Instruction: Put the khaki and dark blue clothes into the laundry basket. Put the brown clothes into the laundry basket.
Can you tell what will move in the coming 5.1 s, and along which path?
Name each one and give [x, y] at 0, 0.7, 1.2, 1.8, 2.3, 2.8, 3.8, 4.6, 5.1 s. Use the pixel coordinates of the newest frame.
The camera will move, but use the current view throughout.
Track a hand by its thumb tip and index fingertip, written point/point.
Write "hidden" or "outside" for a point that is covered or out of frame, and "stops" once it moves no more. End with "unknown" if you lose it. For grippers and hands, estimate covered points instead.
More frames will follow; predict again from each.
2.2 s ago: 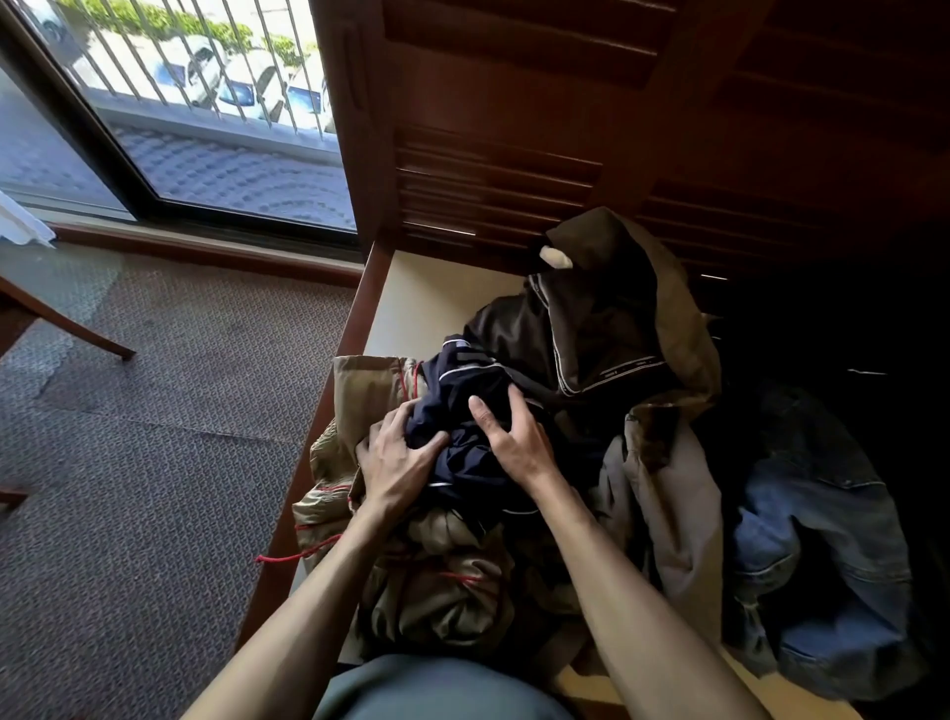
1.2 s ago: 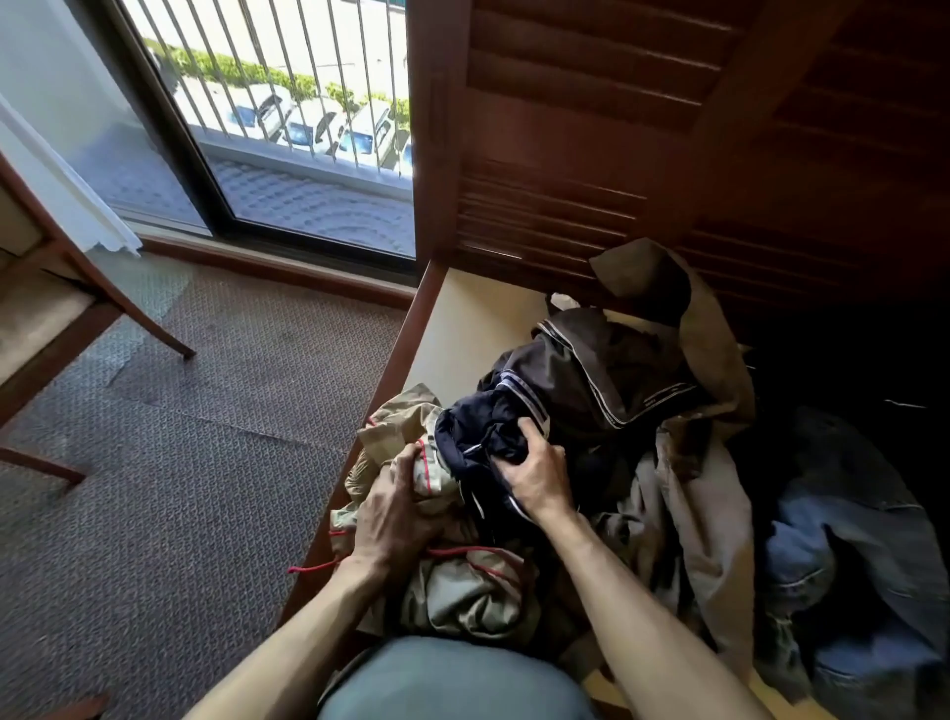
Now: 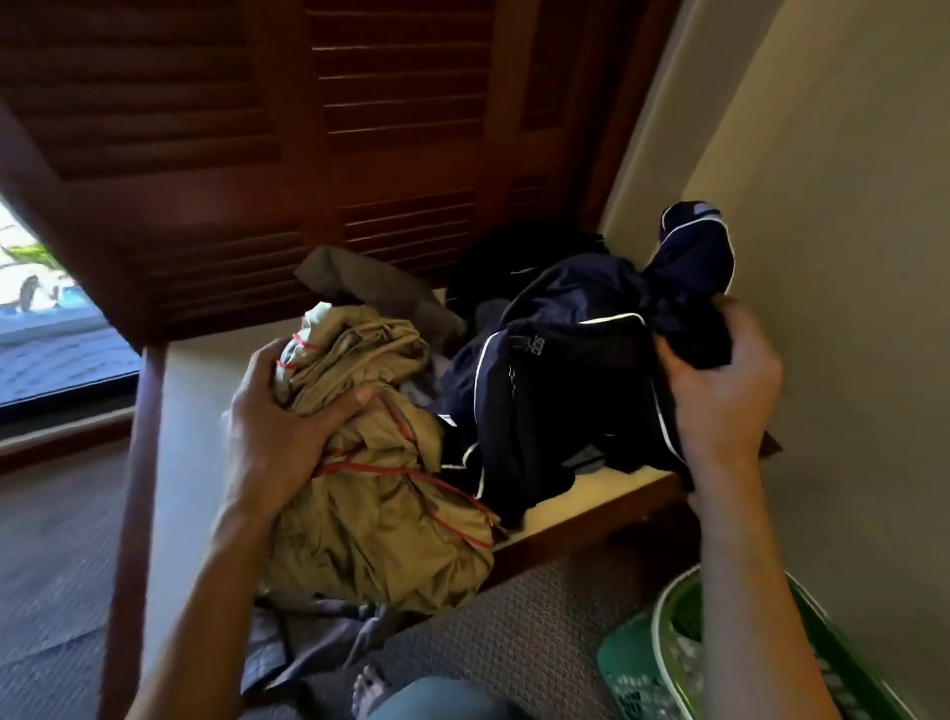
khaki garment with red trim: [378, 475] [758, 595] [773, 628] [807, 652] [775, 707] [703, 666] stops
navy garment with white piping: [579, 371] outside outside outside outside outside hidden hidden hidden
dark brown garment with white piping: [335, 361] [335, 361] [335, 361] [335, 361] [335, 361] [335, 361] [319, 392] [273, 434] [263, 430]
light brown trousers: [389, 297] [389, 297] [389, 297] [389, 297] [389, 297] [389, 297] [374, 433] [349, 416] [343, 432]
left hand: [375, 392]/[310, 335] [929, 568]/[864, 478] outside/[916, 521] outside/[903, 549] [900, 654]/[899, 650] [755, 596]/[754, 601] [342, 440]/[328, 427] [211, 516]/[218, 494] [282, 459]/[224, 437]
right hand: [648, 331]/[681, 298] outside outside outside outside [835, 671]/[822, 662] [351, 494]/[413, 429] [386, 475]/[396, 441] [363, 481]/[391, 425]

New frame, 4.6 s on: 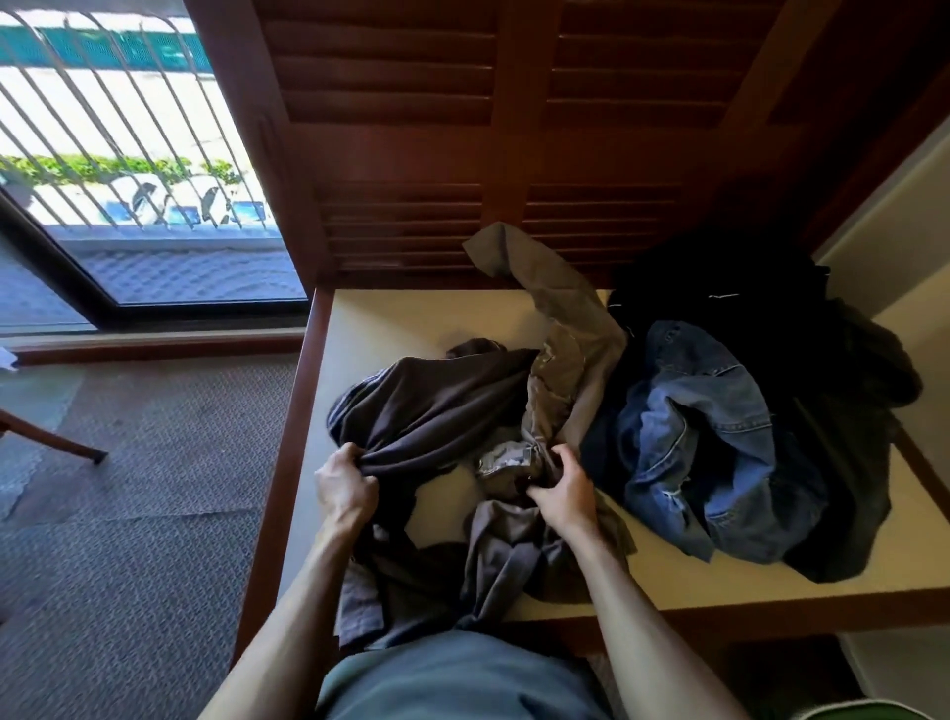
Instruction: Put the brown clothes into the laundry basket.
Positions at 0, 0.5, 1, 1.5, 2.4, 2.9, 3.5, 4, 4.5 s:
dark brown garment with white piping: [423, 413] [416, 410] [374, 437] [382, 471] stops
light brown trousers: [542, 445] [529, 455] [485, 408] [499, 442] [562, 415] [536, 462] [535, 479] [530, 457] [540, 495]
left hand: [359, 484]/[367, 462] [430, 444]/[379, 405] [426, 426]/[397, 392] [471, 374]/[473, 367] [601, 467]/[592, 398] [492, 573]/[455, 511] [436, 555]/[433, 526] [461, 521]/[465, 524] [523, 556]/[513, 474]
right hand: [528, 492]/[543, 458] [503, 491]/[540, 436] [482, 406]/[504, 369] [478, 523]/[474, 487] [595, 388]/[626, 376] [523, 528]/[543, 493] [537, 530]/[584, 506] [538, 525]/[553, 490] [561, 538]/[612, 518]

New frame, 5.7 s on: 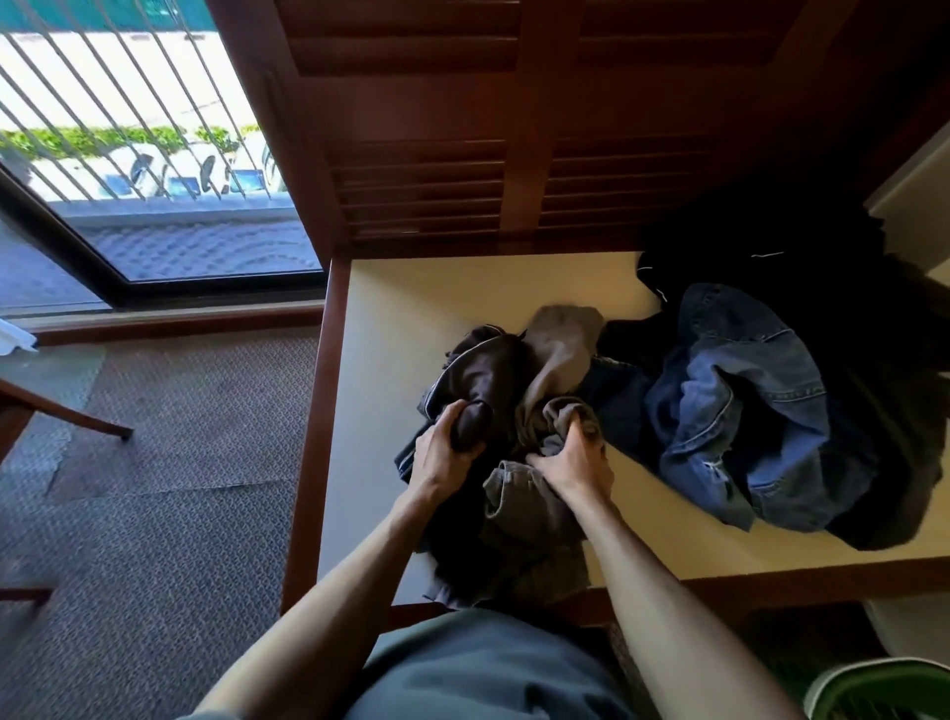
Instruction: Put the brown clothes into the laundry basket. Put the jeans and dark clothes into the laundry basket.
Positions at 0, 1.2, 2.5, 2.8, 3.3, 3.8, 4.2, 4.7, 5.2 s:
dark brown garment with white piping: [468, 408] outside outside outside outside hidden hidden hidden hidden
light brown trousers: [546, 460] outside outside outside outside outside outside hidden hidden
blue jeans: [750, 408] [750, 408] [750, 408] [750, 408] [750, 408] [741, 414] [692, 385] [693, 405] [712, 415]
dark grey trousers: [898, 445] [898, 445] [898, 445] [898, 445] [898, 445] [898, 445] [898, 445] [883, 422] [855, 435]
left hand: [484, 448]/[468, 404] outside outside outside outside [803, 468]/[767, 441] [753, 407]/[669, 336] [706, 418]/[642, 358] [788, 467]/[772, 417]
right hand: [523, 455]/[568, 417] outside outside outside outside [851, 493]/[898, 474] [655, 465]/[659, 419] [894, 416]/[934, 412] [889, 439]/[897, 413]

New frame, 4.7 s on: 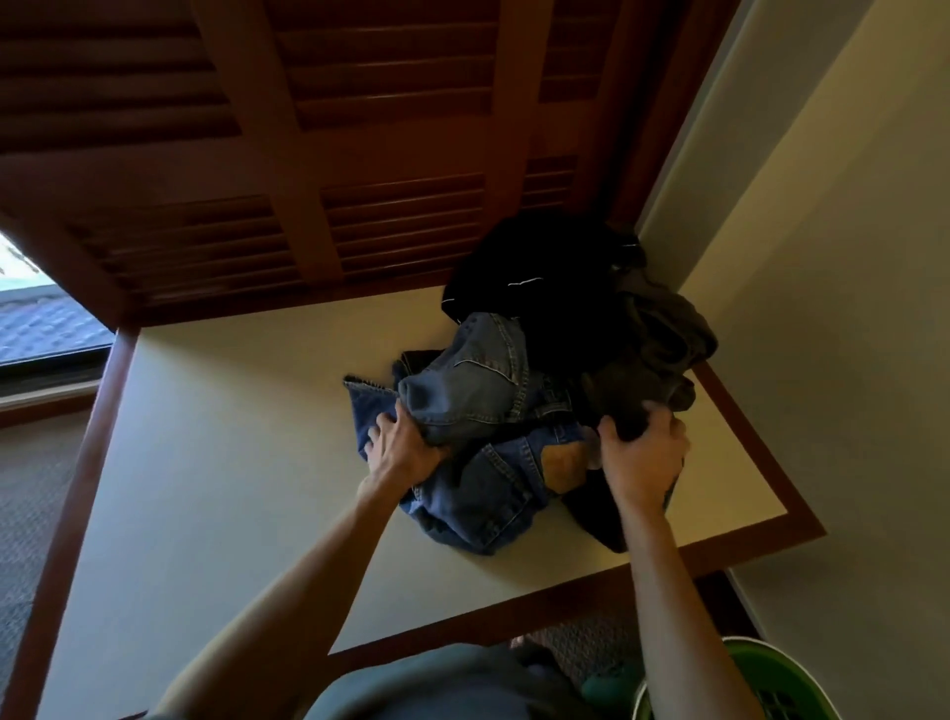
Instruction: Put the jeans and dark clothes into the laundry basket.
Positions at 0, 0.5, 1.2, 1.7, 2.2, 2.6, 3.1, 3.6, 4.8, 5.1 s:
blue jeans: [475, 430] [475, 438] [324, 453] [240, 497] [235, 482] [232, 488] [215, 495] [178, 512] stops
dark grey trousers: [623, 423] [618, 437] [472, 462] [411, 478] [412, 480] [438, 442] [442, 441] [422, 443] [423, 441] [413, 444]
dark olive garment: [661, 330] [661, 330] [661, 330] [661, 330] [661, 330] [661, 330] [661, 330] [661, 330] [624, 404] [624, 412]
left hand: [456, 446]/[401, 395] [532, 482]/[521, 435] [243, 420]/[242, 388] [254, 529]/[201, 488] [348, 483]/[295, 440] [250, 481]/[212, 452] [253, 473]/[203, 453] [460, 478]/[420, 413] [421, 467]/[373, 415] [510, 466]/[448, 392]
right hand: [606, 420]/[642, 410] [624, 439]/[633, 413] [430, 442]/[429, 426] [351, 557]/[359, 545] [394, 445]/[417, 411] [479, 320]/[491, 311] [455, 341]/[493, 337] [472, 357]/[481, 359] [565, 367]/[585, 338] [576, 379]/[586, 345]

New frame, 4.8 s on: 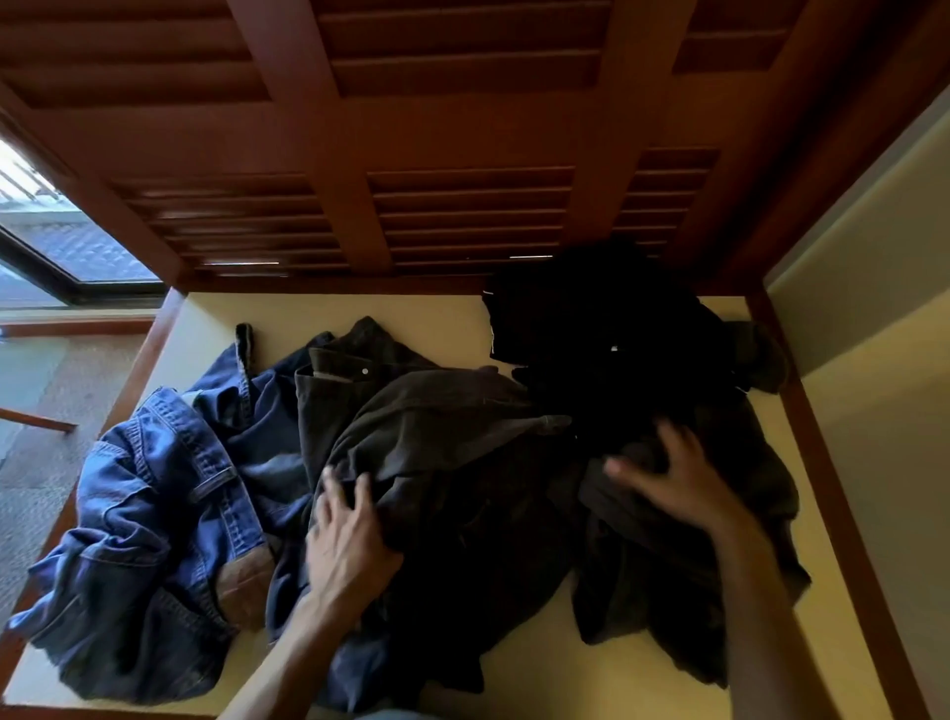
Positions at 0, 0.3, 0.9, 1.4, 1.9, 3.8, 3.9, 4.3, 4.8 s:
blue jeans: [163, 534] [163, 534] [163, 534] [163, 534] [163, 534] hidden [145, 527] [182, 505] [169, 508]
dark grey trousers: [423, 497] [410, 500] [391, 490] [335, 499] [310, 508] [316, 495] [279, 507] [311, 491] [303, 598]
dark olive garment: [690, 527] [686, 542] [703, 415] [732, 440] [716, 470] stops
black garment with white label: [601, 327] [601, 327] [601, 327] [601, 327] [528, 389] [601, 353] stops
left hand: [402, 544]/[363, 466] [509, 572]/[456, 457] [403, 522]/[409, 474] [225, 457]/[189, 393] [248, 504]/[236, 419] unknown
right hand: [616, 463]/[658, 420] [627, 483]/[654, 438] [629, 390]/[666, 342] [650, 447]/[668, 391] [536, 413]/[555, 375] [295, 445]/[378, 424] [242, 433]/[349, 392] [228, 498]/[251, 474] [316, 562]/[309, 608]

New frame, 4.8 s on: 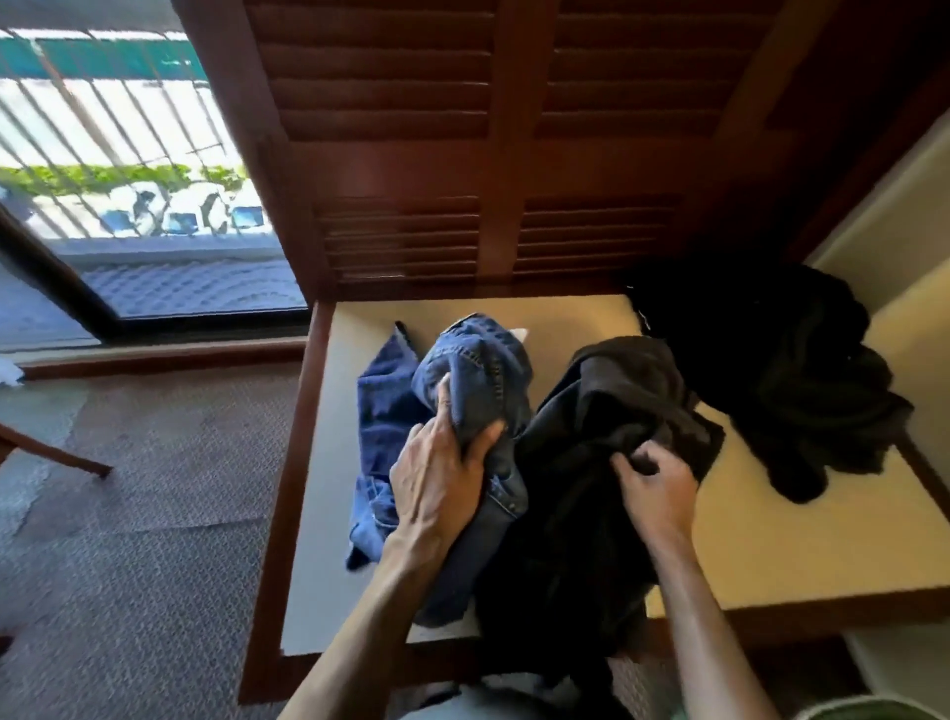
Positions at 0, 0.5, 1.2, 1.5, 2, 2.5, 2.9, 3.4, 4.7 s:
blue jeans: [453, 445] [719, 602] outside outside outside outside outside outside outside
dark grey trousers: [601, 490] outside outside outside hidden hidden hidden hidden hidden
left hand: [492, 416]/[436, 369] [901, 626]/[843, 576] outside outside outside outside outside/[822, 703] outside outside
right hand: [616, 456]/[634, 482] outside outside outside outside outside outside outside outside

